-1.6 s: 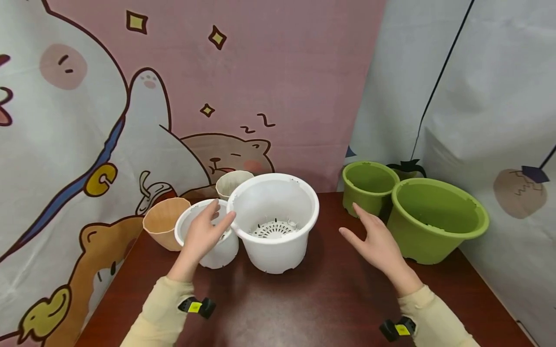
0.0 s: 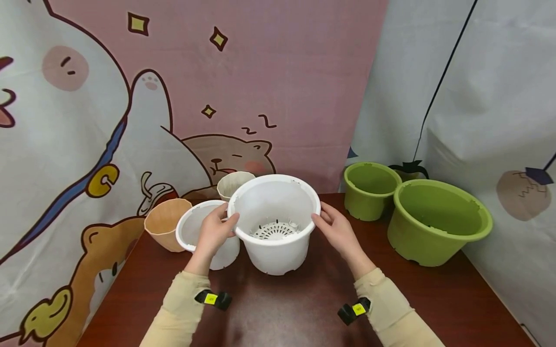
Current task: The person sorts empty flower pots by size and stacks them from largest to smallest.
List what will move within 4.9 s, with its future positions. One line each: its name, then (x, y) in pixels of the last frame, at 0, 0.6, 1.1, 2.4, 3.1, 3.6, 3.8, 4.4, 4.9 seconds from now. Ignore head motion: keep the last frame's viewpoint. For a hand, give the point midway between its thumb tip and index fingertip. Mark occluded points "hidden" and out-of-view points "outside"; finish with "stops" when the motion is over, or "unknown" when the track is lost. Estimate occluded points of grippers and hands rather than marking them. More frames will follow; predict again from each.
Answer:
large white flower pot: (275, 225) (283, 225) (295, 226) stops
left hand: (243, 210) (248, 210) (260, 210) (263, 212) stops
right hand: (322, 209) (332, 210) (345, 213) (351, 214) (391, 215) (421, 216) (431, 214) (463, 209) (484, 212)

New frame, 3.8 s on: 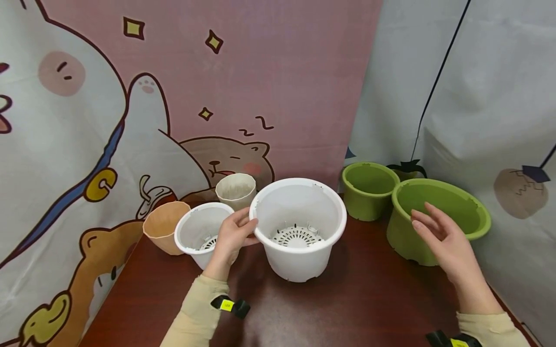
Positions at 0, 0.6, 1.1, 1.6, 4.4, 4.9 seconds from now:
right hand: (429, 214) (460, 208) (482, 210) (497, 214) unknown

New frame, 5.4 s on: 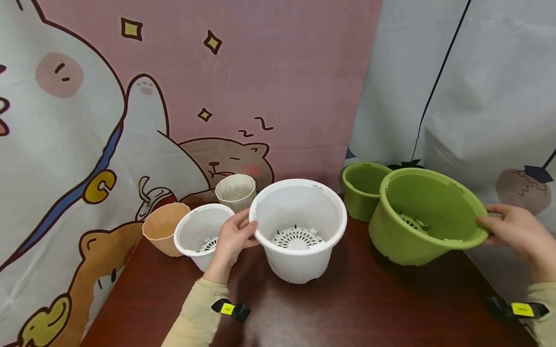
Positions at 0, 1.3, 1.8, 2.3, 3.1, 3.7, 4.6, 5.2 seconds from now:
large white flower pot: (298, 230) (298, 230) (298, 231) (298, 231) (298, 231) (297, 234) (298, 245) (298, 256)
large green flower pot: hidden (417, 188) (413, 177) (407, 169) (386, 161) (361, 158) (330, 173) (313, 190)

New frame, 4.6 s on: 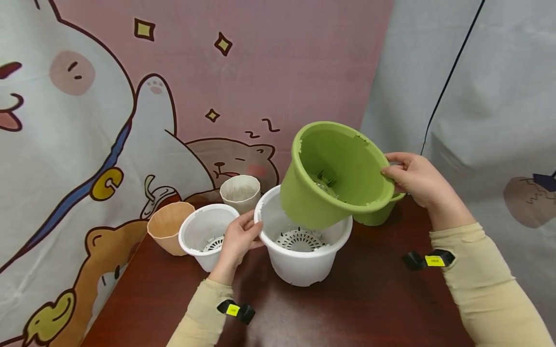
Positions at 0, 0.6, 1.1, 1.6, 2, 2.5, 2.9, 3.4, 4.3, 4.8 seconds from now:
large white flower pot: (302, 247) (302, 258) (303, 262) stops
large green flower pot: (336, 175) (319, 193) (310, 204) (306, 208) (304, 211) (302, 212) (302, 213) (302, 214) (304, 219) (304, 219)
right hand: (387, 163) (364, 179) (354, 187) (348, 192) (345, 194) (343, 195) (343, 194) (343, 195) (352, 194) (357, 198)

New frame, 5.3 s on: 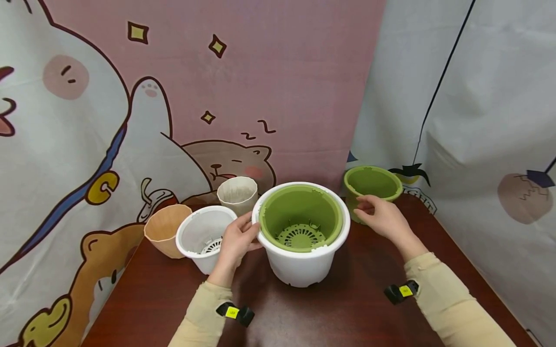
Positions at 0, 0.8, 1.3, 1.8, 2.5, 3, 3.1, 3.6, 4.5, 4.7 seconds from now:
right hand: (363, 206) (379, 213) (389, 214) (398, 211) (402, 202) (391, 198) (388, 197) (379, 197) (374, 200) (374, 201)

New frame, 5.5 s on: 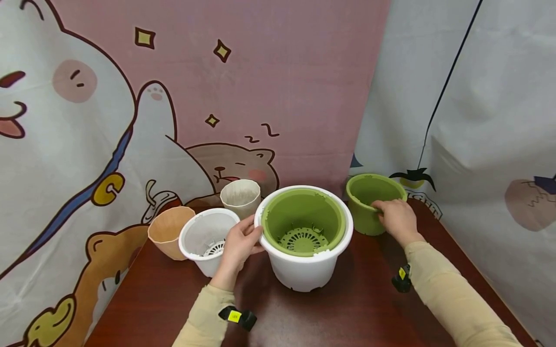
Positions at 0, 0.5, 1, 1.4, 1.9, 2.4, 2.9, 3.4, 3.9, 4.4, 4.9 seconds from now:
small green flower pot: (374, 201) (377, 205) (380, 206) (383, 204) (385, 199) (385, 191) (390, 183) (389, 174) (380, 167) (364, 165) (339, 168)
right hand: (382, 210) (387, 210) (393, 210) (397, 208) (402, 203) (404, 196) (410, 188) (413, 180) (406, 176) (391, 174) (372, 176)

